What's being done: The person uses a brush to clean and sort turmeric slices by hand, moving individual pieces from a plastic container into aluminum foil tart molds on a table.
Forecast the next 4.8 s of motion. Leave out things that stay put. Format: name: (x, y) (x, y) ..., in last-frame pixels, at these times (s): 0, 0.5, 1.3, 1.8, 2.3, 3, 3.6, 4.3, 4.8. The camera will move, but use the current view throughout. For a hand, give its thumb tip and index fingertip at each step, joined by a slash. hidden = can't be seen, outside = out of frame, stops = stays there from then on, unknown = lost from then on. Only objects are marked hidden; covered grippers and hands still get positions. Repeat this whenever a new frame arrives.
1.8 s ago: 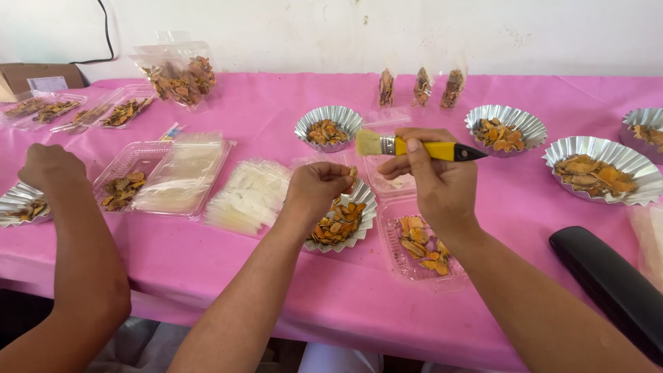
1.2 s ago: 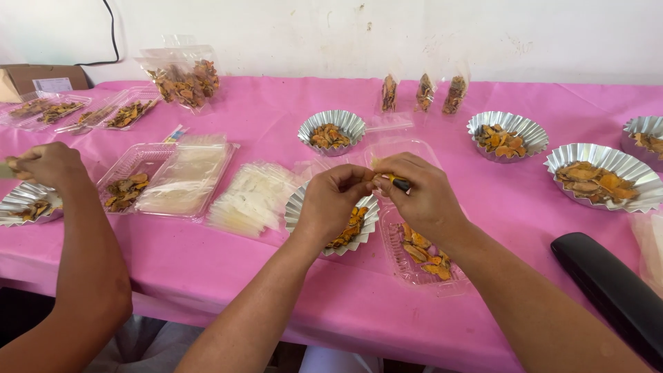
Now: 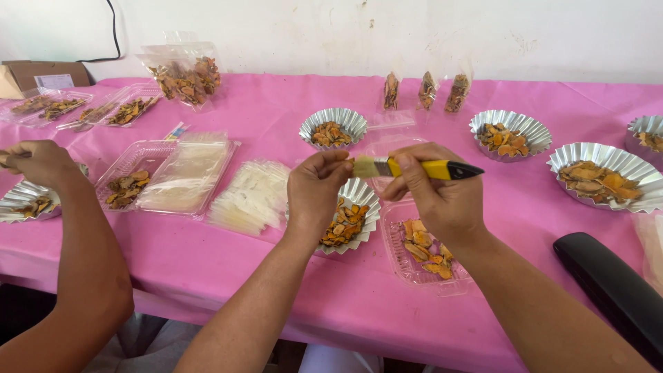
yellow-handled paintbrush: (417, 169) (416, 168) (449, 140) (433, 150) (431, 153) (414, 160) (413, 157) (395, 180) (397, 177)
dried turmeric slice: hidden hidden hidden hidden hidden (355, 178) (358, 179) (364, 191) (373, 183)
left hand: (350, 166)/(347, 154) (345, 165)/(340, 151) (373, 192)/(389, 188) (345, 225)/(347, 218) (334, 193)/(340, 183) (350, 180)/(345, 154) (354, 175)/(353, 158) (359, 190)/(364, 177) (374, 185)/(372, 180)
right hand: (401, 160)/(391, 165) (401, 157)/(398, 172) (441, 129)/(429, 130) (425, 141)/(415, 143) (421, 144)/(411, 145) (409, 145)/(392, 152) (396, 156)/(395, 150) (385, 183)/(381, 178) (382, 179)/(376, 172)

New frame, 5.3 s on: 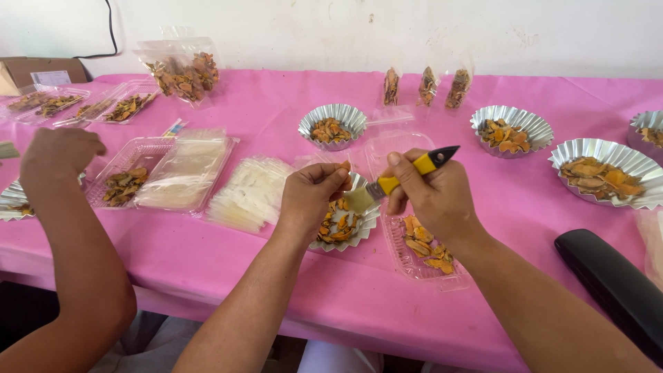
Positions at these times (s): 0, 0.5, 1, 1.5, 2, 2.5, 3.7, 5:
yellow-handled paintbrush: (402, 177) (434, 145) (451, 140) (451, 139) (435, 148) (425, 145) (377, 181) (409, 155)
dried turmeric slice: (345, 167) (352, 181) (389, 194) hidden hidden hidden hidden hidden
dried turmeric slice: hidden hidden hidden hidden hidden (349, 181) (362, 184) (336, 176)
left hand: (347, 170)/(348, 170) (350, 183)/(354, 177) (383, 191)/(384, 195) (333, 200)/(346, 198) (339, 203)/(343, 199) (344, 187)/(347, 186) (359, 184)/(361, 174) (339, 182)/(332, 167)
right hand: (392, 156)/(384, 176) (442, 124)/(415, 137) (449, 116)/(433, 132) (443, 120)/(432, 135) (427, 131)/(419, 145) (426, 128)/(403, 137) (365, 185)/(361, 182) (412, 141)/(394, 146)

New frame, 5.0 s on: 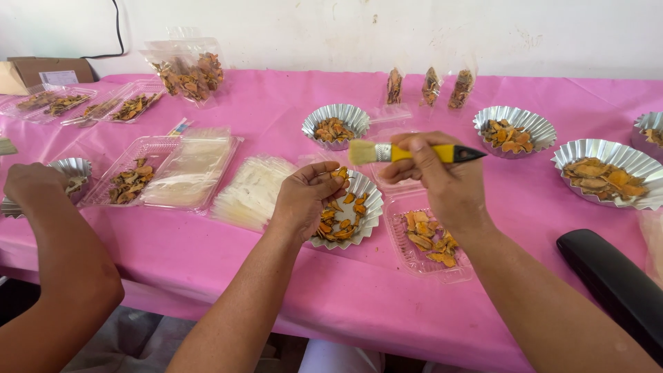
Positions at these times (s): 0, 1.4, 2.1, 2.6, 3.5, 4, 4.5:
yellow-handled paintbrush: (414, 153) (442, 138) (411, 155) (405, 161) (390, 169) (412, 167) (444, 135)
dried turmeric slice: hidden hidden (349, 179) (359, 173) (360, 167) (347, 166) (409, 214)
left hand: (344, 181)/(337, 166) (329, 204)/(332, 201) (344, 185)/(346, 166) (351, 178)/(352, 148) (359, 169)/(357, 162) (341, 168)/(339, 164) (412, 203)/(422, 198)
right hand: (417, 140)/(399, 145) (441, 126)/(427, 129) (406, 147)/(398, 148) (384, 165)/(385, 157) (379, 176)/(371, 162) (410, 156)/(398, 166) (450, 128)/(433, 130)

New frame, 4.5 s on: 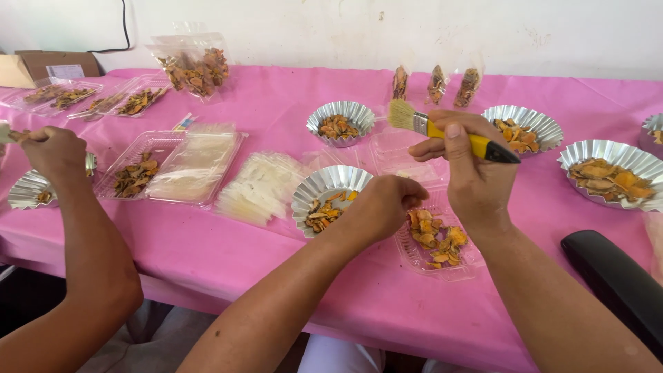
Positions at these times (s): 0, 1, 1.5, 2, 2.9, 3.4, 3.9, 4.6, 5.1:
yellow-handled paintbrush: (451, 133) (429, 149) (403, 166) (417, 150) (393, 168) (410, 166) (457, 135) (450, 144) (434, 154)
dried turmeric slice: hidden (350, 185) (346, 168) (356, 171) (367, 165) (354, 168) (378, 188) hidden hidden
left hand: (416, 202)/(427, 196) (348, 186)/(348, 182) (343, 177)/(348, 162) (348, 176)/(345, 149) (365, 163)/(369, 159) (355, 166)/(352, 164) (378, 185)/(380, 177) (345, 195)/(353, 191) (344, 189)/(347, 185)
right hand: (457, 126)/(439, 127) (434, 140)/(416, 144) (409, 150)/(387, 157) (413, 145)/(404, 142) (378, 181)/(369, 174) (404, 158)/(394, 164) (466, 122)/(444, 128) (448, 129)/(435, 136) (429, 140)/(418, 148)

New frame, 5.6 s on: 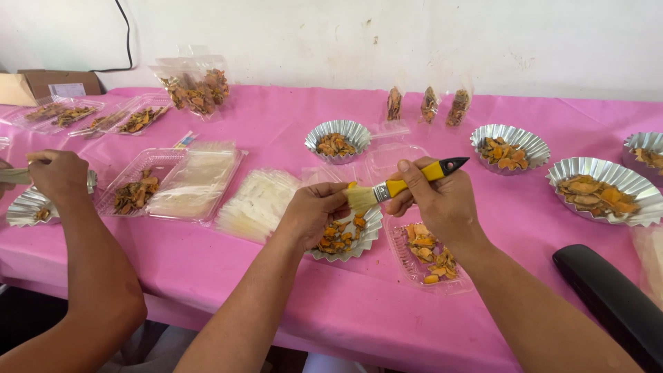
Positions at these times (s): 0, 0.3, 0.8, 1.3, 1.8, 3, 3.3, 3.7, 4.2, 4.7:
yellow-handled paintbrush: (406, 182) (427, 163) (429, 164) (423, 169) (453, 153) (396, 189) (405, 185) (412, 178) (398, 189) (397, 187)
dried turmeric slice: hidden hidden hidden hidden hidden (346, 199) (347, 198) (350, 195) (343, 187) (377, 188)
left hand: (348, 192)/(350, 186) (361, 199)/(363, 193) (348, 192)/(354, 186) (348, 191)/(353, 187) (409, 212)/(404, 211) (343, 202)/(348, 198) (347, 196)/(349, 193) (347, 194)/(350, 187) (344, 188)/(346, 182) (378, 190)/(378, 179)
right hand: (403, 166)/(392, 179) (425, 151)/(410, 154) (430, 146)/(413, 156) (429, 146)/(419, 161) (458, 133)/(445, 146) (389, 173)/(384, 186) (392, 175)/(385, 180) (403, 166)/(392, 171) (390, 176)/(389, 185) (377, 190)/(379, 182)

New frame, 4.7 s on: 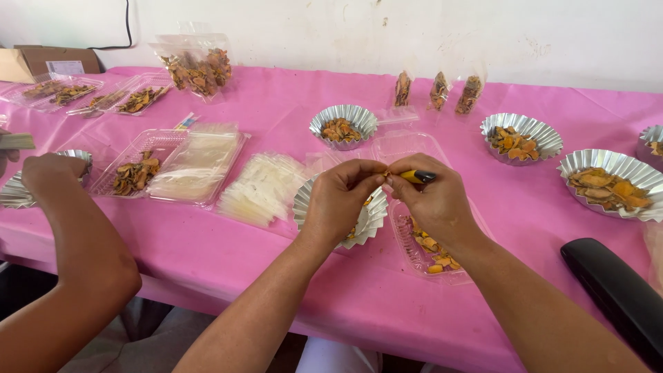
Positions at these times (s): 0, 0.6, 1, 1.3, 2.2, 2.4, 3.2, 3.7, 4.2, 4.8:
yellow-handled paintbrush: (406, 174) (404, 165) (422, 171) (461, 135) (449, 145) (449, 146) (423, 149) (403, 162) (426, 161) (485, 132)
dried turmeric slice: (385, 175) (369, 168) (355, 166) (384, 188) hidden hidden hidden hidden hidden hidden
dried turmeric slice: hidden hidden hidden hidden hidden (364, 190) (370, 173) (385, 165) (361, 170) (410, 187)
left hand: (386, 177)/(386, 166) (371, 173)/(367, 166) (356, 170)/(352, 164) (385, 193)/(383, 185) (358, 202)/(360, 202) (361, 190)/(362, 191) (372, 176)/(371, 171) (380, 164)/(384, 168) (363, 167)/(360, 162) (404, 188)/(414, 181)
right hand: (386, 177)/(388, 169) (398, 175)/(390, 164) (422, 160)/(408, 168) (461, 130)/(451, 128) (446, 139)/(440, 140) (448, 141)/(438, 141) (412, 151)/(409, 144) (390, 172)/(389, 169) (423, 161)/(414, 154) (487, 118)/(468, 119)

